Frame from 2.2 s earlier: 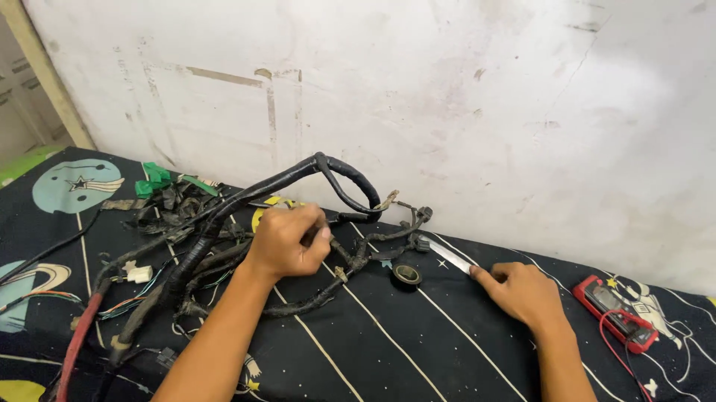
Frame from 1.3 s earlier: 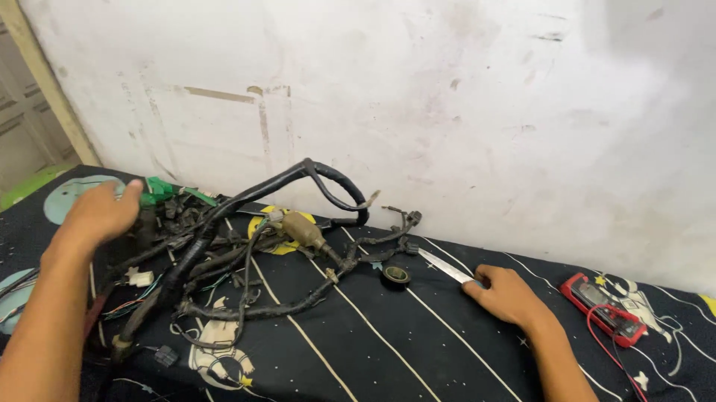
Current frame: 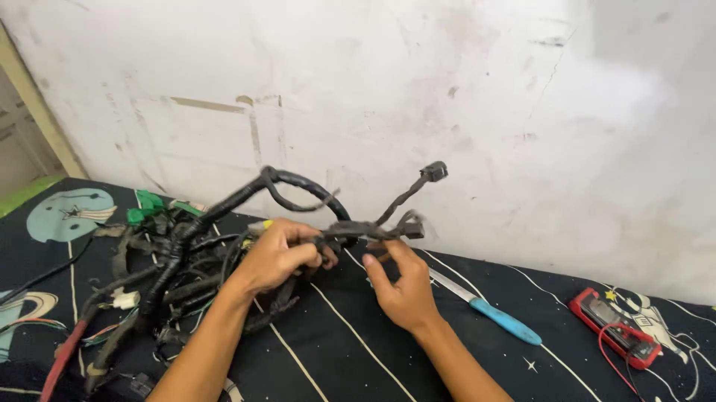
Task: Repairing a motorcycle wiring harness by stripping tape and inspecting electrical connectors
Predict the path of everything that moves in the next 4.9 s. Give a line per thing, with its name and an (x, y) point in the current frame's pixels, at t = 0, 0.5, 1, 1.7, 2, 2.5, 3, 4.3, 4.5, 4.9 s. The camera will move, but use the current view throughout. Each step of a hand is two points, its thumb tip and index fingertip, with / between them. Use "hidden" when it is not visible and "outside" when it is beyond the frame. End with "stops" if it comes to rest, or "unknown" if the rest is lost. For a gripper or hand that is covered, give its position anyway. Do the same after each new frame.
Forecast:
black motorcycle wiring harness: (199, 226) (201, 231) (220, 225) (222, 230) (224, 229) (227, 232) (226, 230) stops
left hand: (320, 262)/(333, 257) (344, 302)/(331, 301) (365, 274)/(361, 249) (368, 274)/(384, 248) (384, 280)/(389, 250) (388, 286)/(395, 255) (387, 277)/(397, 235) (384, 238)/(397, 232) (384, 242)/(391, 234) (380, 234)/(388, 230)
right hand: (365, 256)/(367, 244) (378, 242)/(379, 255) (380, 240)/(381, 257) (412, 236)/(409, 278) (450, 235)/(422, 232) (436, 242)/(432, 232) (434, 233)/(450, 229) (411, 249)/(417, 234) (424, 244)/(424, 220) (425, 251)/(418, 227)

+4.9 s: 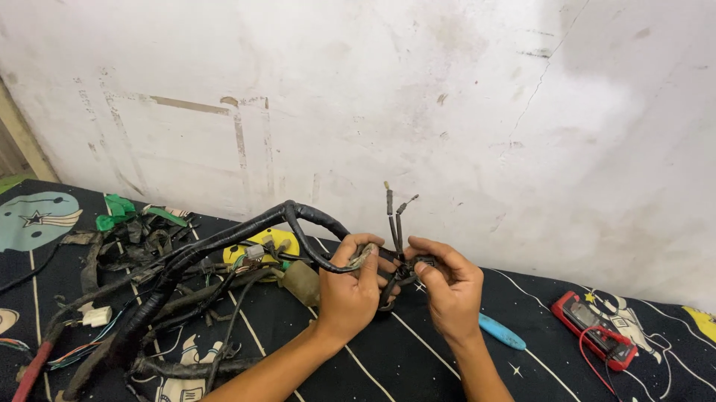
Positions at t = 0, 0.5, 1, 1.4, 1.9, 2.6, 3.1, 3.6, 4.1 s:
black motorcycle wiring harness: (216, 241) (216, 242) (218, 244) (217, 243) (221, 242) (220, 241) (219, 242) (221, 253) (221, 255)
left hand: (375, 249)/(383, 245) (384, 241)/(392, 242) (376, 262)/(384, 245) (398, 261)/(406, 248) (403, 283)/(422, 263) (398, 264)/(390, 269) (397, 256)/(392, 248) (391, 303)/(398, 261) (404, 288)/(399, 282)
right hand: (420, 266)/(413, 241) (411, 285)/(410, 222) (419, 288)/(408, 243) (404, 275)/(398, 267) (397, 287)/(401, 304) (413, 287)/(412, 302) (427, 291)/(396, 281) (425, 292)/(417, 276) (431, 283)/(400, 276)

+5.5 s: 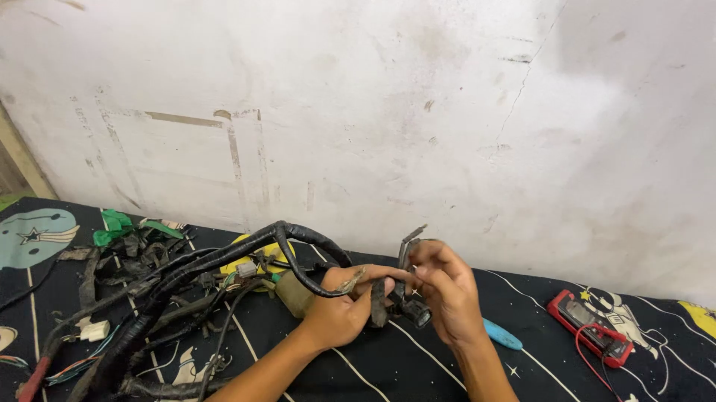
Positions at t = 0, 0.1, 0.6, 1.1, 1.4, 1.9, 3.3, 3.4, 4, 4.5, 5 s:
left hand: (389, 280)/(407, 279) (389, 284)/(403, 280) (373, 266)/(374, 269) (394, 274)/(388, 289) (396, 279)/(397, 269) (394, 277)/(394, 284) (399, 289)/(413, 270) (399, 289)/(403, 283) (393, 284)/(413, 281) (396, 278)/(394, 279) (383, 266)/(402, 254)
right hand: (419, 272)/(416, 261) (411, 266)/(395, 243) (418, 259)/(408, 260) (413, 270)/(403, 271) (413, 261)/(406, 267) (415, 260)/(407, 261) (415, 265)/(431, 240) (418, 262)/(437, 232) (428, 256)/(451, 219) (427, 254)/(448, 220) (408, 274)/(403, 259)

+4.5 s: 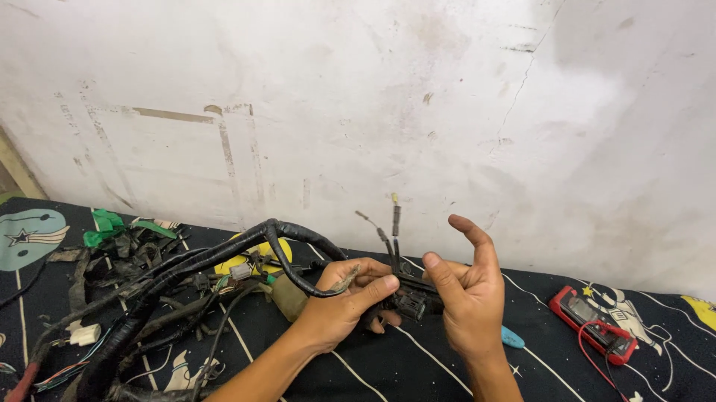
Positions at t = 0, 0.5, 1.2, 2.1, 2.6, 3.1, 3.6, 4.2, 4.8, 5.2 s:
left hand: (397, 281)/(395, 281) (383, 269)/(403, 256) (390, 271)/(394, 263) (392, 271)/(395, 263) (392, 279)/(403, 253) (384, 266)/(390, 264) (384, 264)/(384, 266) (383, 268)/(391, 264) (363, 269)/(373, 256) (366, 272)/(389, 268)
right hand: (430, 256)/(451, 220) (410, 276)/(404, 261) (435, 270)/(429, 288) (439, 267)/(431, 282) (445, 264)/(429, 270) (416, 267)/(432, 274) (407, 282)/(432, 300) (384, 339)/(371, 306) (428, 279)/(422, 270) (395, 271)/(389, 269)

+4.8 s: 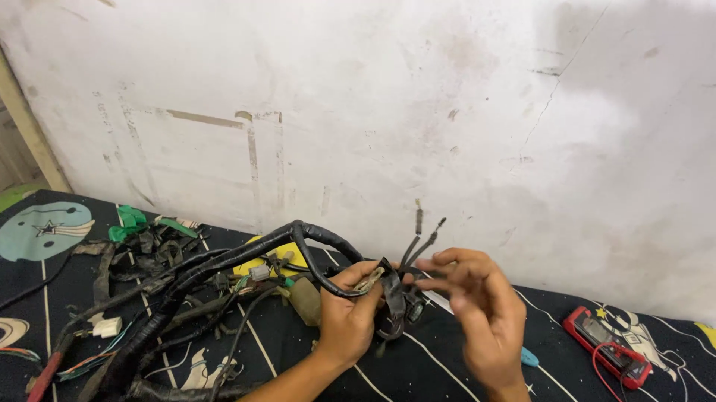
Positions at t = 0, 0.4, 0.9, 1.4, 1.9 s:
left hand: (387, 277)/(397, 265) (393, 280)/(415, 278) (385, 279)/(401, 277) (397, 277)/(409, 279) (382, 289)/(387, 252)
right hand: (457, 291)/(450, 281) (419, 281)/(412, 278) (425, 275)/(413, 273) (429, 283)/(420, 286) (440, 269)/(430, 275)

